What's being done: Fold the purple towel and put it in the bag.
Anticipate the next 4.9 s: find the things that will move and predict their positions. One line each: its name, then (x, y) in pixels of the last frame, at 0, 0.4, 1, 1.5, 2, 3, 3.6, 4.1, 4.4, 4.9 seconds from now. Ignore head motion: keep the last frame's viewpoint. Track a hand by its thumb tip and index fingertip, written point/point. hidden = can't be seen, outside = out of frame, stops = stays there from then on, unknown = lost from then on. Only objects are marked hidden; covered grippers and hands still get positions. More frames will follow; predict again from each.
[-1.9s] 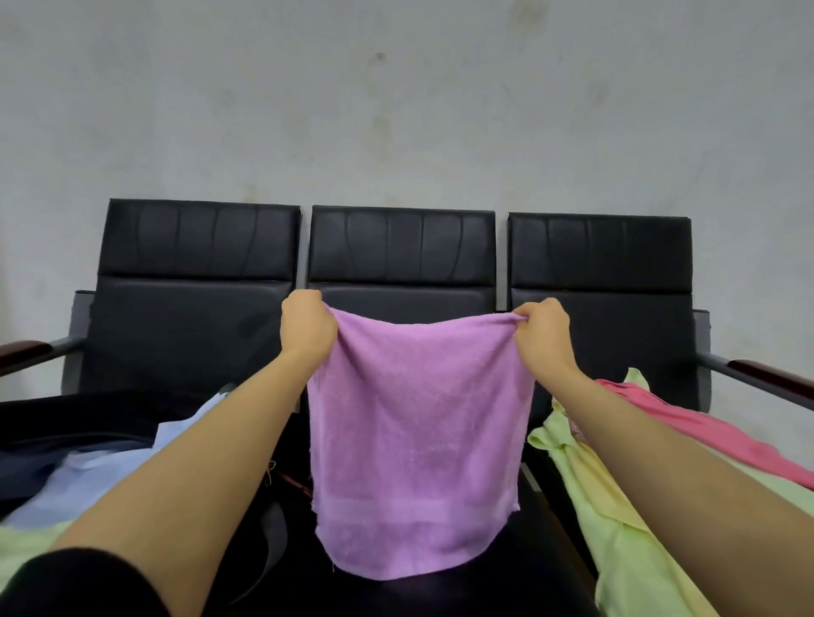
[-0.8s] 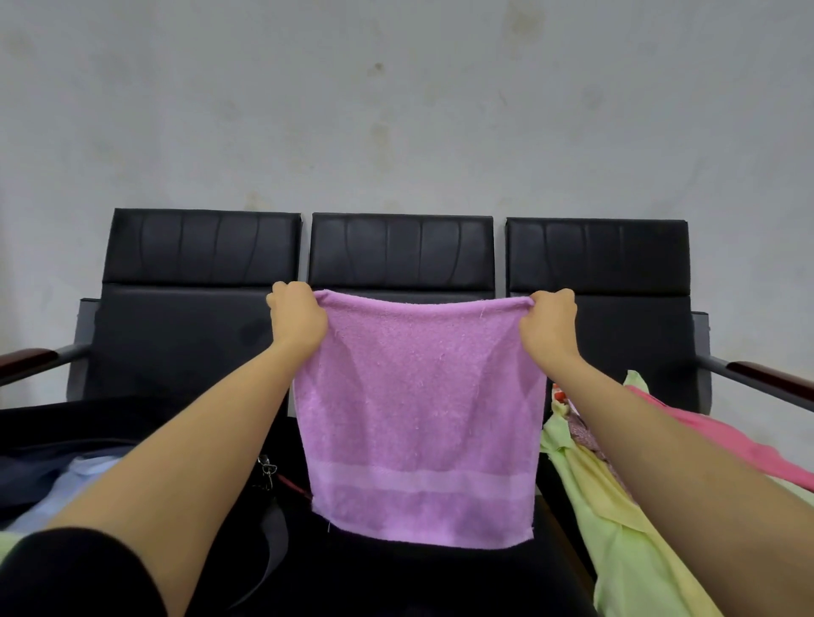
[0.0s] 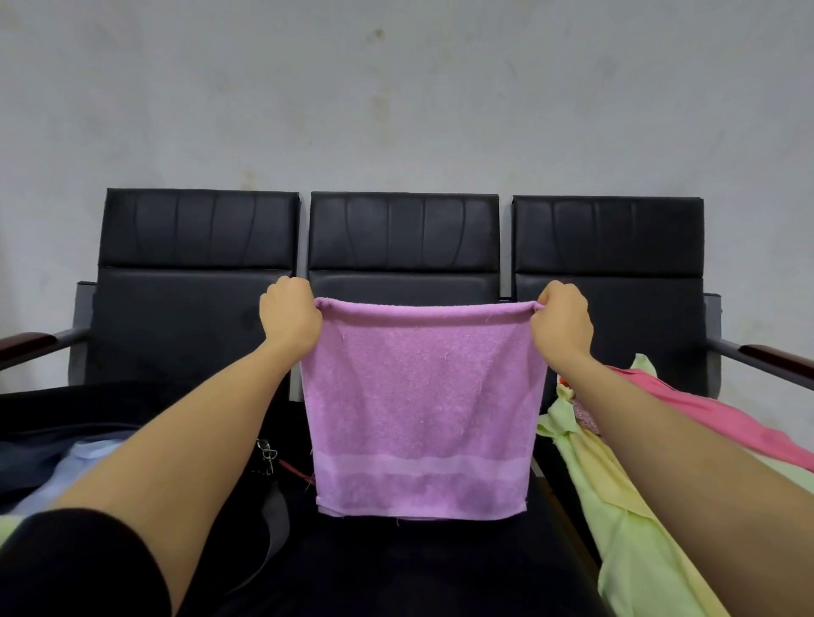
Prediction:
purple towel: (422, 410) (430, 403) (435, 429) (428, 452) (433, 345) (437, 479) (432, 485) (442, 509) stops
left hand: (303, 300)/(306, 313) (301, 296)/(305, 292) (313, 324)/(314, 314) (348, 375)/(351, 354) (349, 322)/(344, 299) (344, 443)/(338, 446) (369, 457)/(374, 435) (387, 516)/(382, 499) (356, 521)/(355, 491) (361, 494)/(364, 456)
right hand: (547, 304)/(542, 303) (561, 294)/(558, 288) (560, 325)/(552, 319) (516, 381)/(505, 366) (528, 323)/(518, 312) (521, 408)/(522, 427) (467, 438)/(467, 423) (463, 493)/(472, 463) (465, 501)/(475, 473) (436, 514)/(440, 482)

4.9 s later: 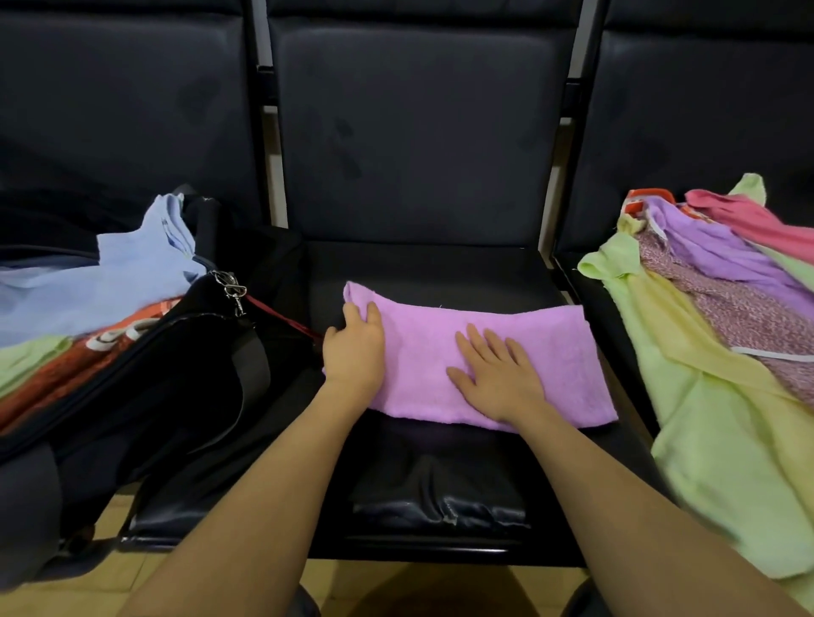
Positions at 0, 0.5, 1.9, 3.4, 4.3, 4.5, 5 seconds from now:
purple towel: (463, 364) (411, 374) (438, 350) (84, 299) (83, 298) (73, 302) (62, 304)
left hand: (361, 341)/(365, 297) (370, 334)/(383, 286) (395, 338)/(394, 301) outside (7, 336)/(0, 321) outside/(12, 315) outside
right hand: (454, 364)/(460, 329) (417, 344)/(407, 334) (465, 324)/(482, 327) (83, 313)/(87, 261) (66, 297)/(53, 268) (75, 319)/(50, 310) (52, 297)/(68, 320)

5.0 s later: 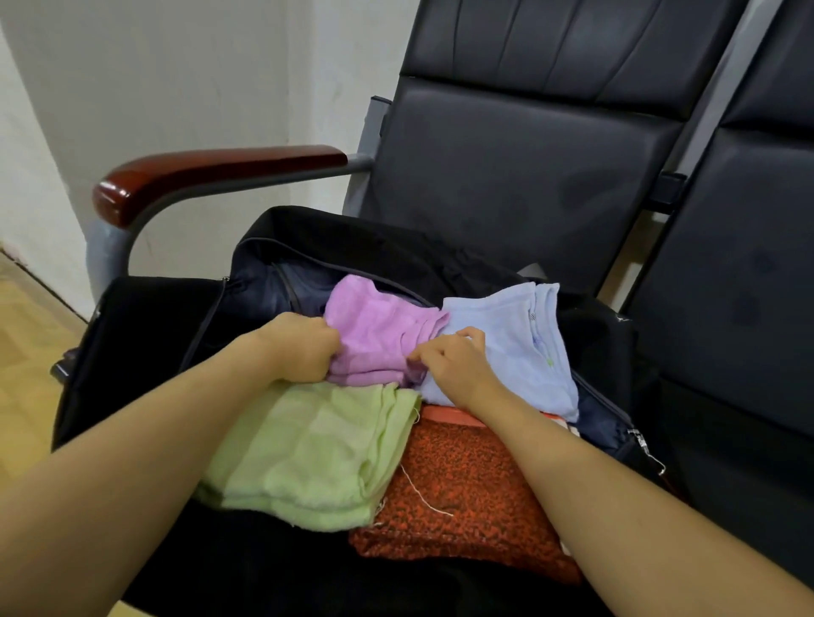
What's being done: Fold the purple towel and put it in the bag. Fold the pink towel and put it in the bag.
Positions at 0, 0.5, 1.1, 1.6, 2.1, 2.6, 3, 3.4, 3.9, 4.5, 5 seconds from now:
purple towel: (374, 332) (370, 334) (354, 316) stops
left hand: (334, 356)/(331, 352) (374, 349)/(366, 308) (447, 321)/(450, 308) outside outside unknown
right hand: (422, 350)/(406, 367) (397, 362)/(415, 324) (539, 339)/(530, 320) outside unknown

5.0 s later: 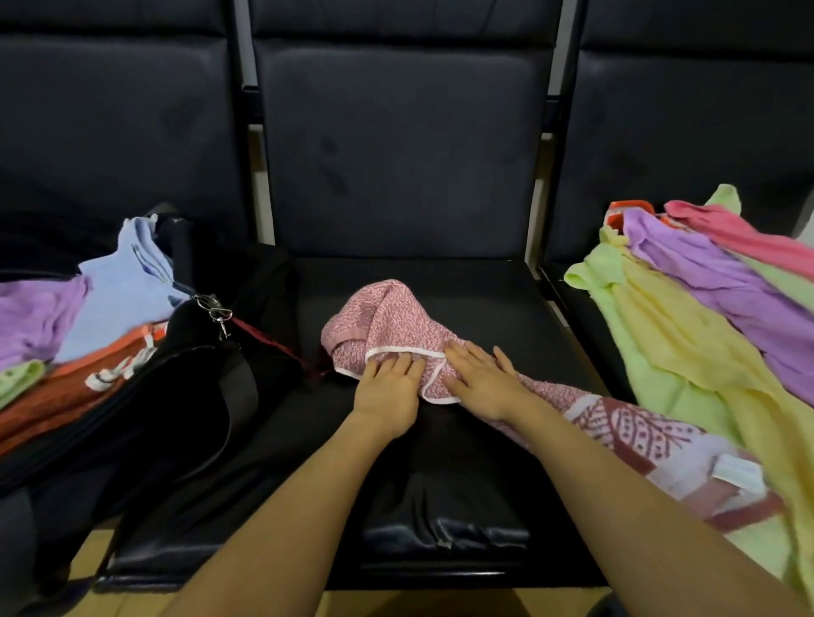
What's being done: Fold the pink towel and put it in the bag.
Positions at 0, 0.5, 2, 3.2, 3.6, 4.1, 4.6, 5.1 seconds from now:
pink leaf-patterned towel: (515, 397) (507, 385) (430, 380) (415, 390) (438, 366) (462, 267) (425, 350) (459, 357)
left hand: (414, 380)/(421, 347) (400, 377)/(404, 362) (355, 286)/(366, 284) (382, 281)/(379, 257) (337, 236)/(332, 181) (253, 25)/outside outside (422, 105)/(409, 144)
right hand: (445, 374)/(444, 342) (421, 393)/(427, 382) (511, 291)/(499, 285) (423, 296)/(420, 315) (510, 211)/(492, 230) (629, 28)/(604, 6) (458, 67)/(446, 95) (517, 86)/(511, 135)

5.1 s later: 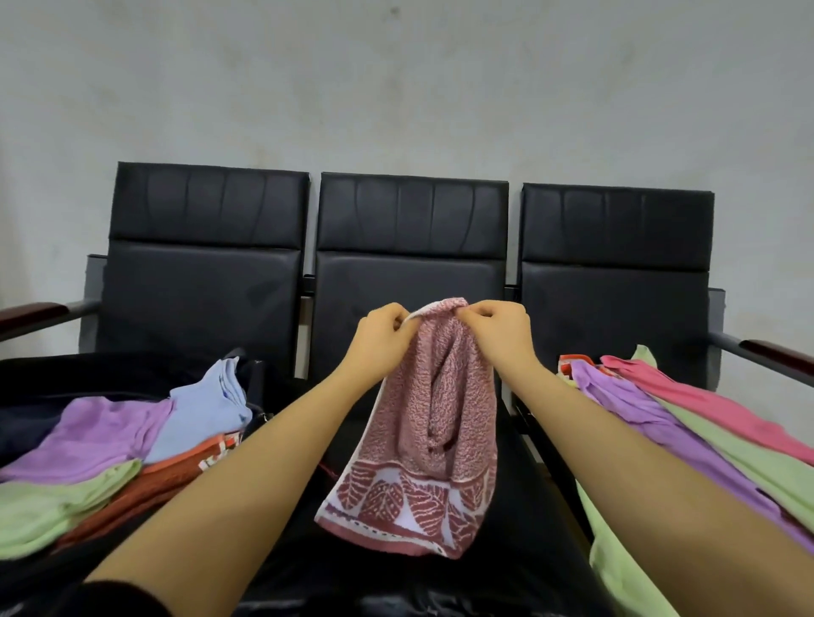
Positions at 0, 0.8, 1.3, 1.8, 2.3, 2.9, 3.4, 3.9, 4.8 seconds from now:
pink leaf-patterned towel: (429, 426) (440, 361) (438, 369) (440, 372) (438, 377) (432, 383) (426, 395) (430, 417) (438, 441)
left hand: (417, 316)/(411, 332) (347, 269)/(350, 252) (326, 274)/(333, 255) (332, 268)/(341, 257) (323, 276)/(343, 266) (306, 282)/(320, 288) (320, 307)/(312, 278) (343, 329)/(353, 315) (328, 414)/(345, 416)
right hand: (462, 309)/(461, 328) (578, 289)/(580, 258) (576, 281)/(575, 262) (583, 283)/(589, 263) (582, 287)/(573, 274) (574, 300)/(565, 296) (558, 318)/(547, 312) (532, 344)/(515, 339) (542, 412)/(530, 416)

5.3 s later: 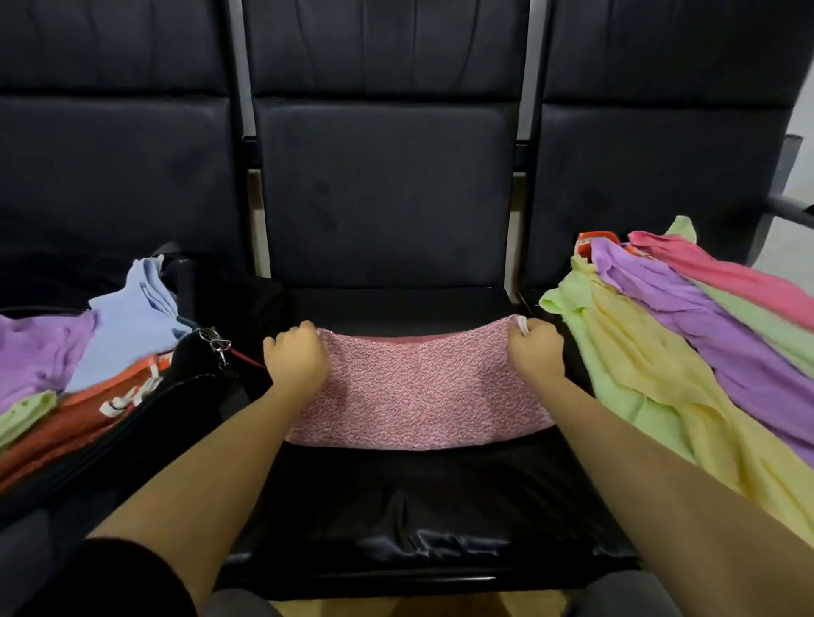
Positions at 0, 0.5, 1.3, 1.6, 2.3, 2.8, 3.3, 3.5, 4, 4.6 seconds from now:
pink leaf-patterned towel: (420, 388) (415, 385) (437, 403) (443, 403) (416, 403) (421, 401) (432, 409) (430, 411) (426, 410) (328, 338)
left hand: (309, 336)/(309, 341) (315, 341)/(312, 330) (325, 413)/(308, 400) (337, 425)/(331, 419) (397, 352)/(391, 360) (403, 440)/(407, 394) (389, 445)/(415, 425) (409, 437)/(410, 437) (391, 410)/(385, 379) (283, 335)/(283, 300)
right hand: (517, 323)/(512, 336) (500, 330)/(508, 314) (464, 386)/(472, 372) (444, 409)/(445, 371) (442, 374)/(443, 394) (444, 408)/(469, 414) (465, 418)/(479, 392) (466, 414)/(480, 379) (446, 398)/(475, 395) (343, 306)/(367, 295)

